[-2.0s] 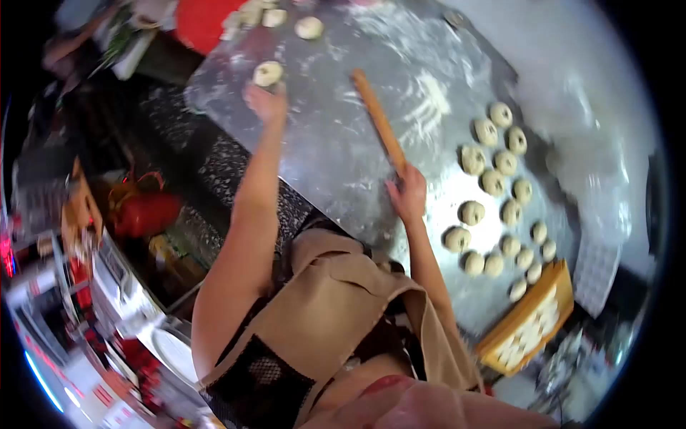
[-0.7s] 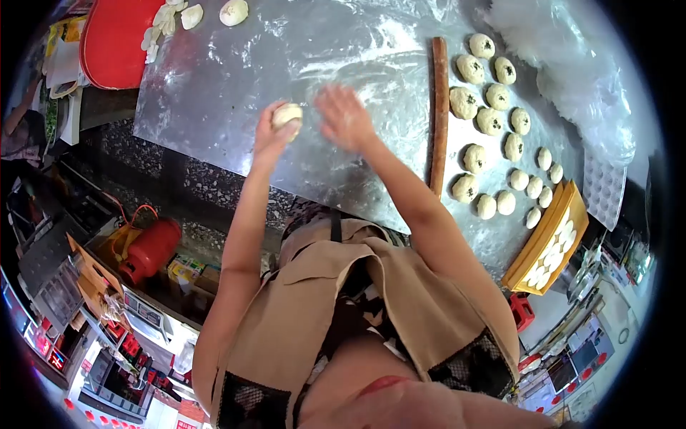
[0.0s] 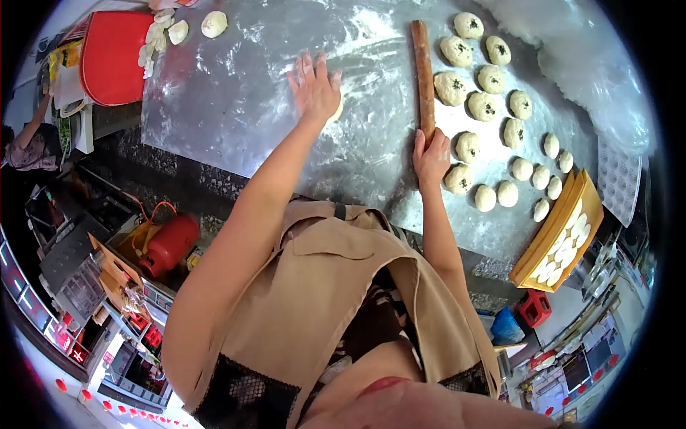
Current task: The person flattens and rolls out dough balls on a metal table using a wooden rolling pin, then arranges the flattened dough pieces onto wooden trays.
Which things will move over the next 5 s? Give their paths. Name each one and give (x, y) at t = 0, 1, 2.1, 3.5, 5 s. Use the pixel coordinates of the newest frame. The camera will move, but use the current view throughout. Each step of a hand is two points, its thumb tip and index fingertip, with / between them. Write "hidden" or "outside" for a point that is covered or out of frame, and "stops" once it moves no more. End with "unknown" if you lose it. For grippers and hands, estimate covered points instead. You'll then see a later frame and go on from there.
wooden rolling pin: (426, 91) (314, 119) (328, 160) (310, 105) (316, 145)
round piece of filled dough: (330, 105) (320, 110) (285, 89) (285, 142) (285, 142)
left hand: (338, 74)/(320, 55) (285, 114)/(272, 92) (296, 99)/(280, 91) (280, 88)/(262, 69) (276, 157)/(253, 143)
right hand: (421, 132)/(435, 130) (348, 110)/(364, 85) (356, 164)/(363, 145) (336, 56)/(348, 34) (336, 140)/(340, 115)

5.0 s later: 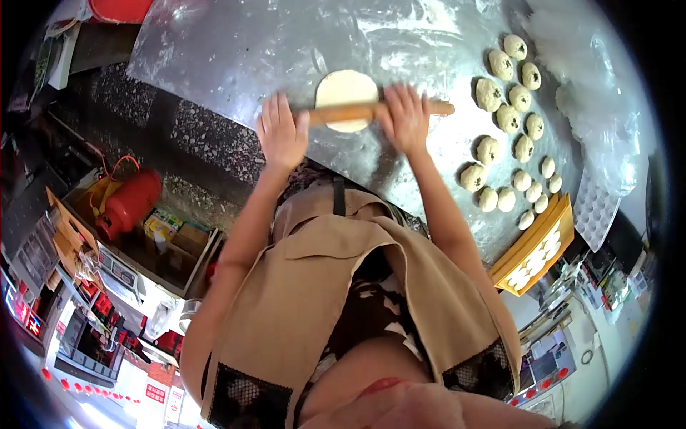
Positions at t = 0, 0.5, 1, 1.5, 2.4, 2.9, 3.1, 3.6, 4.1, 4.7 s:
wooden rolling pin: (359, 110) (344, 137) (347, 124) (289, 90) (316, 138) (336, 82) (326, 106) (405, 82) (428, 97) (428, 97)
round piece of filled dough: (346, 100) (346, 100) (346, 100) (346, 100) (346, 100) (346, 100) (346, 100) (325, 102) (485, 199) (516, 303)
left hand: (304, 114)/(280, 92) (284, 109)/(277, 95) (297, 142)/(284, 116) (228, 128)/(205, 122) (268, 126)/(277, 92) (293, 35)/(285, 9) (288, 93)/(282, 60) (313, 88)/(299, 64) (466, 209)/(474, 202) (524, 263)/(529, 262)
right hand: (379, 111)/(388, 87) (359, 143)/(363, 123) (360, 128)/(361, 107) (249, 56)/(245, 26) (340, 169)/(344, 152) (380, 58)/(405, 40) (371, 103)/(393, 84) (416, 137)/(426, 141) (491, 187)/(473, 160) (518, 324)/(524, 308)

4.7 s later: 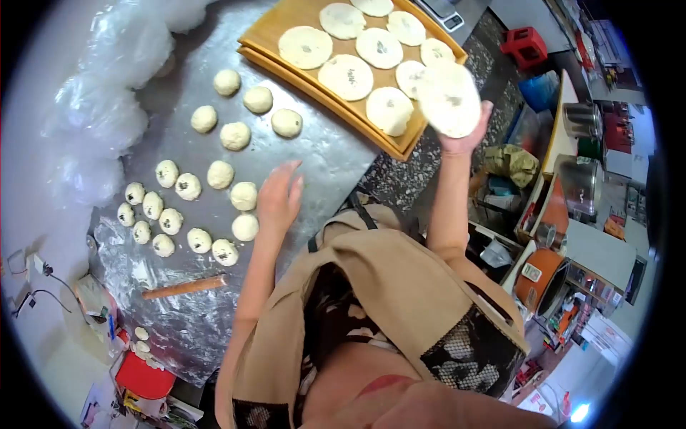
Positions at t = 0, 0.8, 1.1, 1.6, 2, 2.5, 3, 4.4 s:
round piece of filled dough: (449, 99) (471, 48) (474, 53) (477, 55) (479, 58) (478, 58) (477, 59) (267, 37)
flat dough disc: (342, 20) (342, 20) (342, 20) (342, 20) (342, 20) (342, 20) (335, 28) (331, 34)
left hand: (298, 180)/(298, 165) (391, 89)/(386, 81) (345, 65)/(334, 57) (300, 34)/(293, 27) (409, 63)/(408, 55) (379, 35)/(375, 25) (325, 10)/(319, 9) (244, 263)/(231, 258)
right hand: (490, 105)/(460, 81) (495, 46)/(475, 31) (496, 48)/(476, 36) (499, 51)/(479, 38) (500, 57)/(481, 42) unknown

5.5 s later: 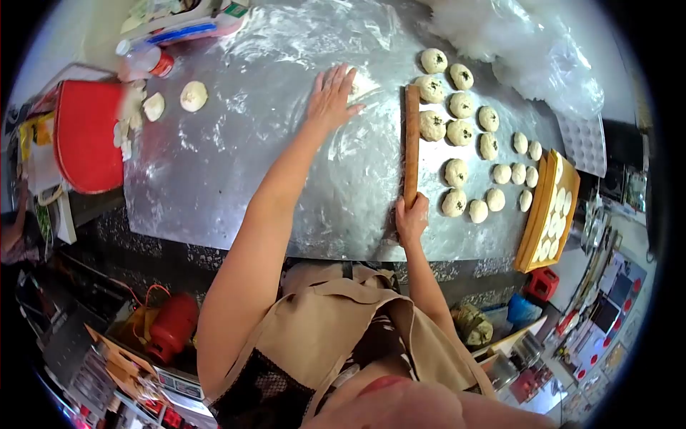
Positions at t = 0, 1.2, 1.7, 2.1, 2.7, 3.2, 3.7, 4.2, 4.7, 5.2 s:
wooden rolling pin: (412, 156) (413, 153) (413, 150) (413, 144) (338, 202) (334, 212) (336, 203) (341, 231) (332, 189) (334, 186)
round piece of filled dough: (193, 95) (198, 88) (325, 170) (342, 176) (340, 202) (340, 202) (340, 202) (342, 199) (323, 203) (323, 203)
left hand: (361, 103)/(352, 69) (207, 96)/(200, 76) (353, 163)/(337, 139) (357, 155)/(349, 128) (325, 214)/(327, 188) (317, 218)/(306, 193) (313, 203)/(304, 177) (344, 186)/(347, 172) (287, 183)/(267, 162) (290, 191)/(269, 172)
right hand: (401, 199)/(416, 193) (405, 195)/(416, 195) (404, 194)/(417, 192) (403, 192)/(417, 189) (378, 208)/(377, 193) (368, 204)/(378, 181) (365, 178)/(378, 156) (363, 228)/(361, 212) (343, 154)/(357, 129) (341, 160)/(348, 137)

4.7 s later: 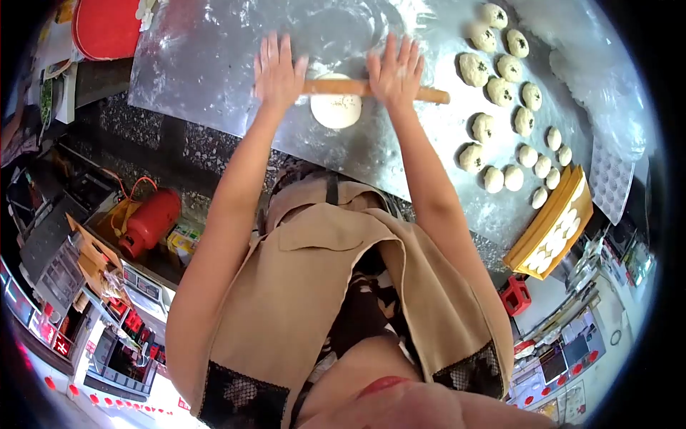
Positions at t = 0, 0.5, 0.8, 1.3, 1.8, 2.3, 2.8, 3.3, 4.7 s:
wooden rolling pin: (352, 87) (354, 85) (362, 147) (349, 94) (340, 85) (341, 142) (332, 141) (317, 80) (350, 117)
left hand: (304, 68)/(289, 42) (305, 78)/(288, 52) (331, 96)/(323, 73) (299, 64)/(287, 39) (283, 57)/(266, 33) (310, 127)/(320, 97) (301, 124)/(319, 104) (267, 49)/(249, 30) (352, 92)/(368, 68)
right hand: (374, 55)/(397, 36) (370, 61)/(385, 42) (374, 151)/(373, 136) (370, 54)/(394, 35) (361, 45)/(381, 21) (362, 168)/(374, 152) (347, 177)/(371, 172) (367, 34)/(388, 14) (363, 173)/(385, 162)

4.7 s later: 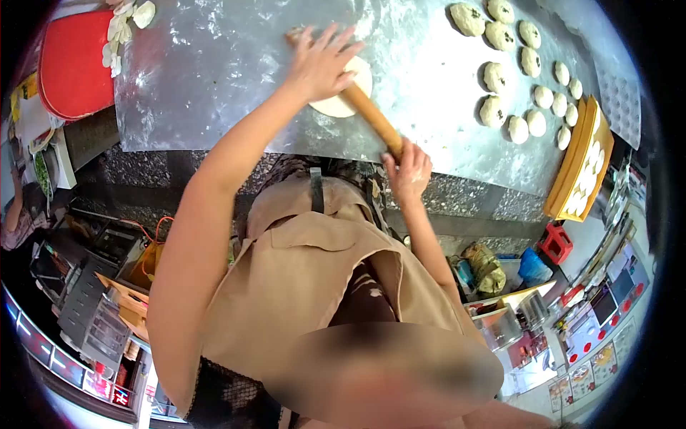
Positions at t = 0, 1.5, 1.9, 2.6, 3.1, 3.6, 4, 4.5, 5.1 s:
wooden rolling pin: (357, 99) (324, 62) (343, 130) (395, 77) (434, 68) stops
round piece of filled dough: (341, 86) (341, 86) (341, 86) (341, 86) (356, 80) (523, 243) (559, 239) (583, 199) (601, 133)
left hand: (352, 71)/(360, 42) (271, 64)/(245, 44) (311, 134)/(307, 103) (415, 48)/(420, 28) (346, 61)/(331, 52) (527, 220)/(531, 215) (568, 216)/(564, 210) (591, 185)/(586, 183) (604, 120)/(602, 116)
right hand: (386, 155)/(407, 137) (363, 25)/outside (397, 155)/(408, 137) (434, 115)/(457, 109) (429, 98)/(445, 92) (537, 223)/(533, 210) (562, 242)/(566, 228) (590, 203)/(585, 189) (606, 135)/(604, 129)

